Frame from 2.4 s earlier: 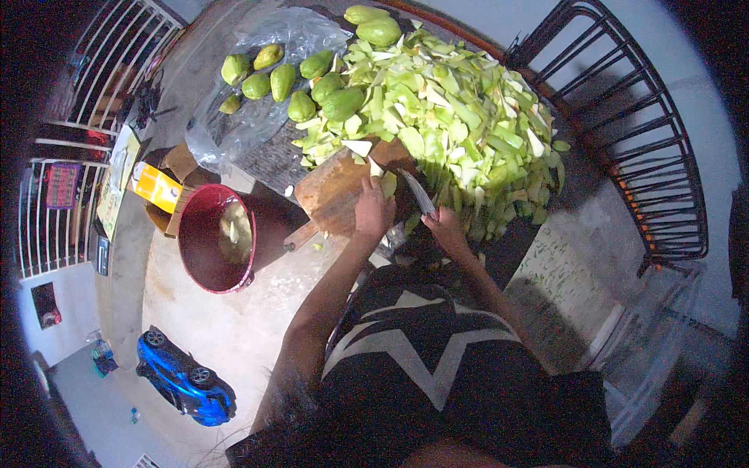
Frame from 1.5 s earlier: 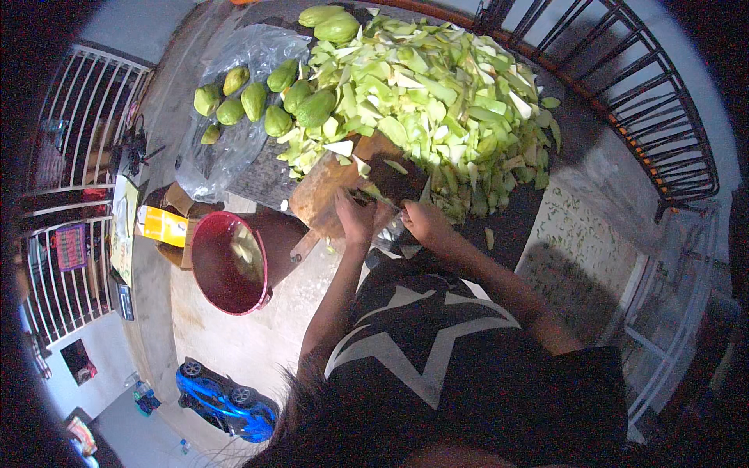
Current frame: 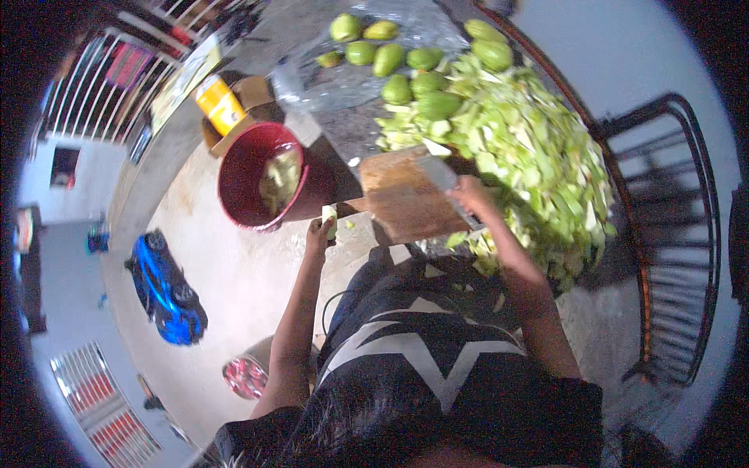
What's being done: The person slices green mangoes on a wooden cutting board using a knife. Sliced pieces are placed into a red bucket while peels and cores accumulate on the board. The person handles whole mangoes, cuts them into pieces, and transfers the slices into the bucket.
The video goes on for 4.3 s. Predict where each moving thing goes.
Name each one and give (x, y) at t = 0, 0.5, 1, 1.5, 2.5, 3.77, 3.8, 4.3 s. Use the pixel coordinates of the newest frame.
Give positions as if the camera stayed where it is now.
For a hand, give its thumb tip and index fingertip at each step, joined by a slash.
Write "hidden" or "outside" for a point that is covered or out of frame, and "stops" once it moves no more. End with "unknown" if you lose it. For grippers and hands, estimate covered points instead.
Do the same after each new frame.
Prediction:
steel kitchen knife: (446, 183) (517, 152) (444, 167) (543, 150) (495, 185) (481, 193) stops
peeled mango slices: (329, 219) (257, 199) hidden hidden hidden hidden hidden hidden
left hand: (330, 216)/(329, 220) (263, 205)/(263, 203) (315, 287)/(318, 278) (301, 250)/(299, 249) (369, 132)/(364, 117) (395, 69)/(382, 48) (394, 71)/(381, 50) (390, 73)/(376, 58)
right hand: (448, 191)/(455, 189) (509, 166)/(518, 166) (444, 181)/(454, 181) (541, 160)/(552, 163) (489, 203)/(498, 202) (474, 208)/(484, 205) stops

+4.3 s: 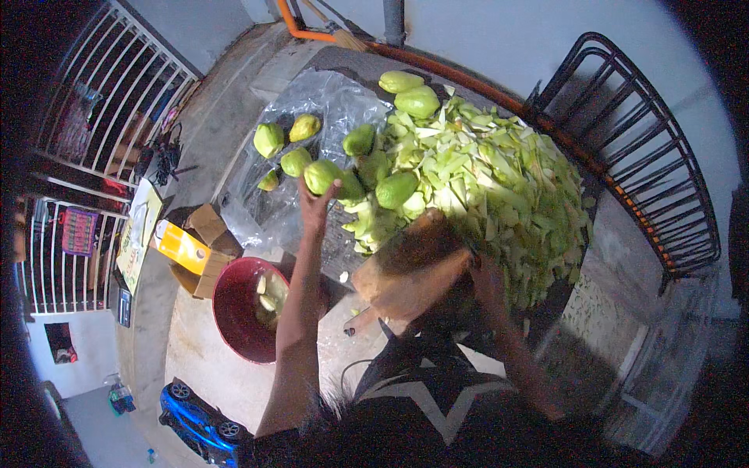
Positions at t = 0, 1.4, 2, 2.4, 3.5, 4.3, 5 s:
steel kitchen knife: (470, 248) (444, 284) (427, 274) (439, 272) (418, 316) (413, 313) (423, 294)
green mango: (323, 178) (418, 288) (409, 284) (410, 279) (401, 300) (403, 302) (408, 304)
left hand: (336, 181)/(314, 167) (419, 301)/(397, 275) (412, 296)/(391, 271) (407, 290)/(397, 266) (406, 306)/(387, 284) (418, 309)/(403, 288) (415, 313)/(395, 288)
right hand: (467, 261)/(476, 254) (450, 303)/(457, 298) (431, 291)/(441, 292) (442, 286)/(450, 286) (440, 330)/(445, 324) (434, 326)/(435, 318) (433, 306)/(439, 300)

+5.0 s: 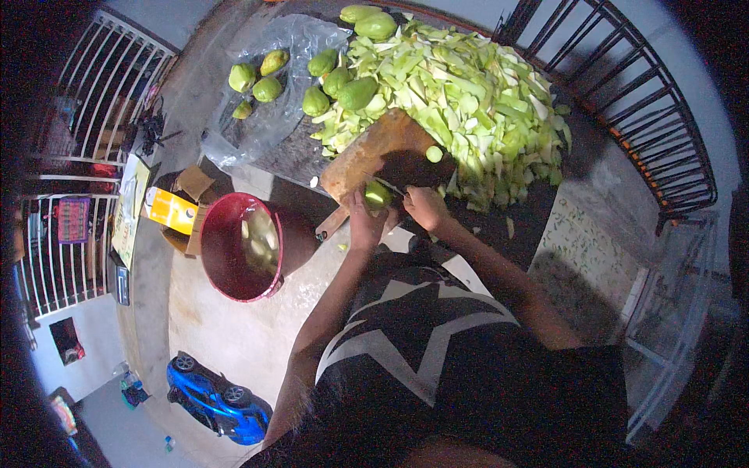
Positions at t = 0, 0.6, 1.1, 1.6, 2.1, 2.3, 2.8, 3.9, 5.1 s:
steel kitchen knife: (393, 190) (386, 209) (375, 195) (385, 189) (380, 198) (379, 193) (374, 184) (368, 188) (374, 199)
right hand: (404, 201)/(410, 197) (406, 222)/(408, 215) (395, 210)/(399, 204) (394, 197)/(398, 192) (397, 213)/(402, 210) (394, 208)/(400, 207) (394, 202)/(398, 197) (391, 205)/(392, 197) (396, 213)/(400, 207)

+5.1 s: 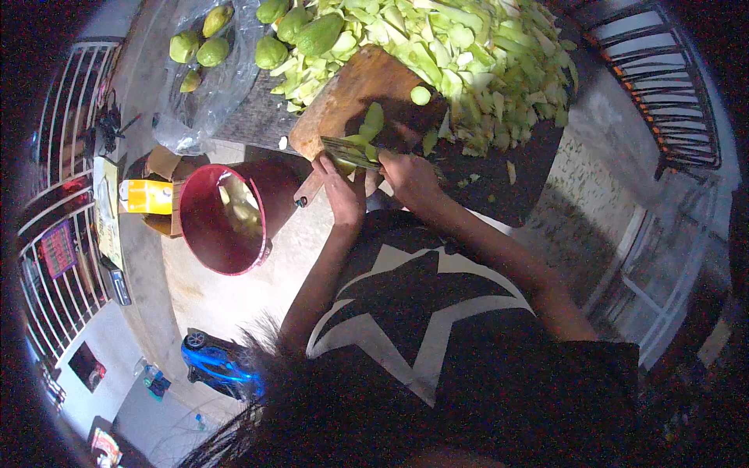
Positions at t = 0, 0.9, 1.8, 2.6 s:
steel kitchen knife: (355, 156) (346, 135) (347, 145) (356, 160)
right hand: (382, 169)/(387, 162) (375, 150)/(377, 141) (375, 162)/(378, 151) (387, 173)/(392, 167)

